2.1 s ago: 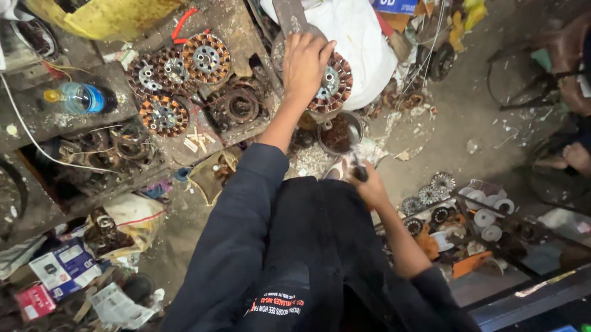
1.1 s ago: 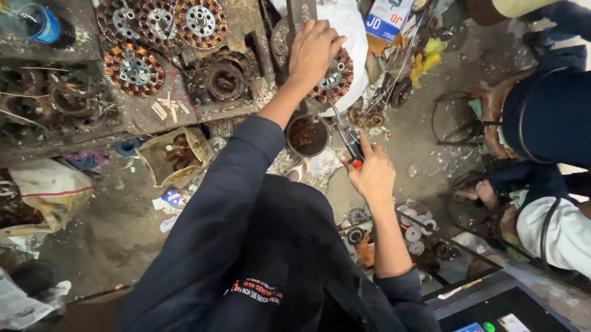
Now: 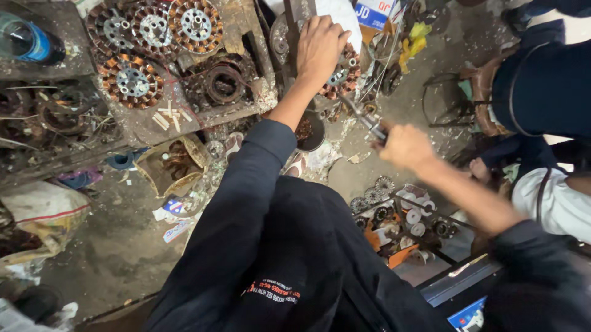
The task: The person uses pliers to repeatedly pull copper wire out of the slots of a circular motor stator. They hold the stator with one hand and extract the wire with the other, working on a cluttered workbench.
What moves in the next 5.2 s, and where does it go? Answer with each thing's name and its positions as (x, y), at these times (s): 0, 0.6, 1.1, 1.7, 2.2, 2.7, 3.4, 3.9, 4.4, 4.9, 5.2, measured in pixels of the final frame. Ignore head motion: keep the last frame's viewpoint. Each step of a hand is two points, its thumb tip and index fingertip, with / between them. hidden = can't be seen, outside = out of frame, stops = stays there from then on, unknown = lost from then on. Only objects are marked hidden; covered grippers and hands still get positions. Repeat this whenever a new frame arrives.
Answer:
red and black handled pliers: (372, 127) (358, 165) (342, 151) (338, 149) (342, 148) (344, 157) (343, 153) (344, 156) (338, 153) (351, 149) (346, 151)
round motor stator with copper windings: (332, 70) (328, 70) (325, 68) (321, 77) (328, 75) (323, 87) (320, 82) (321, 84) (318, 83) (330, 84) (335, 85)
left hand: (349, 33)/(338, 32) (344, 36)/(333, 35) (342, 34)/(330, 35) (341, 40)/(331, 39) (345, 43)/(336, 40) (339, 53)/(327, 50) (338, 51)/(324, 47) (337, 54)/(322, 51) (335, 50)/(328, 41) (349, 52)/(336, 50) (352, 54)/(341, 52)
right hand: (369, 145)/(387, 138) (345, 168)/(347, 167) (331, 160)/(329, 148) (336, 150)/(325, 153) (333, 153)/(333, 160) (338, 168)/(334, 165) (346, 158)/(336, 172) (341, 160)/(334, 160) (335, 160)/(331, 165) (343, 158)/(340, 162) (334, 165)/(338, 167)

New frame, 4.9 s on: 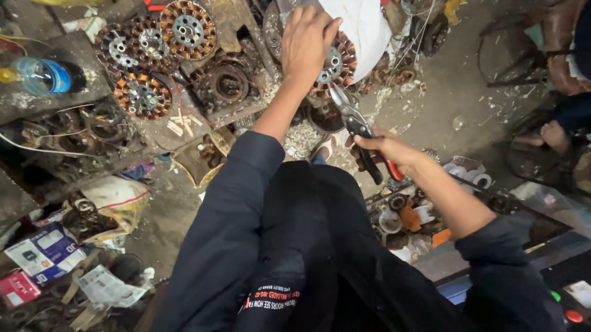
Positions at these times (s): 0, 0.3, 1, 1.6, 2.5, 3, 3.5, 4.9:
red and black handled pliers: (360, 132) (357, 133) (359, 137) (373, 129) (397, 217) (396, 216) (396, 161) (341, 135)
round motor stator with copper windings: (325, 63) (329, 63) (337, 70) (348, 63) (334, 47) (323, 53) (314, 60) (315, 55)
left hand: (339, 21)/(326, 21) (343, 23)/(331, 24) (356, 29)/(349, 24) (364, 24)/(353, 24) (346, 1)/outside (329, 6)/(315, 7) (309, 13)/(295, 7) (325, 8)/(312, 11)
right hand: (352, 143)/(351, 147) (344, 151)/(350, 152) (345, 154)/(353, 160) (359, 147)/(369, 151) (388, 198)/(386, 205) (393, 196)/(386, 200) (381, 161)/(382, 158) (328, 145)/(328, 147)

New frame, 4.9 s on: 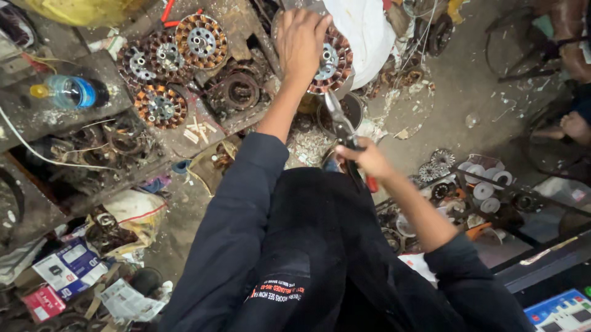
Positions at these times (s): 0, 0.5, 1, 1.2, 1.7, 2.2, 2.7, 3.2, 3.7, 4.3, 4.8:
red and black handled pliers: (347, 138) (347, 141) (343, 141) (336, 139) (344, 141) (342, 139) (398, 197) (407, 188) (377, 147) (355, 150) (358, 133)
left hand: (331, 16)/(319, 19) (333, 17)/(324, 21) (337, 19)/(328, 19) (340, 18)/(334, 17) (336, 23)/(327, 25) (333, 24)/(325, 25) (326, 14)/(316, 12) (324, 17)/(314, 14) (324, 15)/(314, 12) (330, 26)/(320, 28) (333, 23)/(323, 25)
right hand: (335, 147)/(335, 151) (332, 149)/(333, 151) (331, 148)/(335, 147) (325, 144)/(333, 140) (329, 150)/(335, 154) (331, 152)/(341, 141) (402, 175)/(399, 181) (400, 179)/(394, 181) (370, 162)/(382, 140) (348, 164)/(347, 155) (351, 145)/(348, 153)

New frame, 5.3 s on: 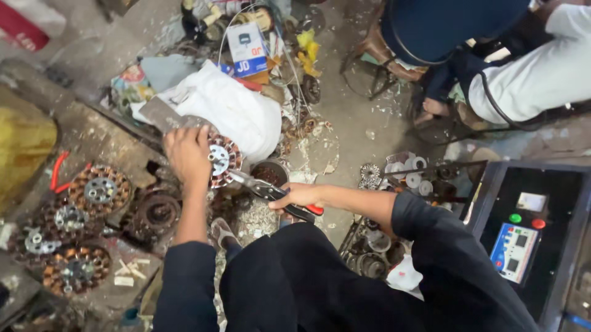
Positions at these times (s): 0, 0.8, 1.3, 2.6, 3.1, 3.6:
red and black handled pliers: (273, 195) (271, 198) (277, 188) (296, 190) (354, 257) (350, 241)
round motor stator with copper windings: (216, 160) (217, 162) (226, 151) (216, 159) (215, 150) (205, 148)
left hand: (203, 130)/(197, 132) (208, 130)/(202, 130) (218, 122)/(216, 122) (203, 128)/(199, 128) (201, 120)/(194, 119) (196, 119)/(188, 121)
right hand: (270, 207)/(276, 211) (273, 213)/(277, 212) (276, 206)/(283, 204) (301, 206)/(301, 190) (342, 243)/(339, 245) (340, 231)/(337, 236)

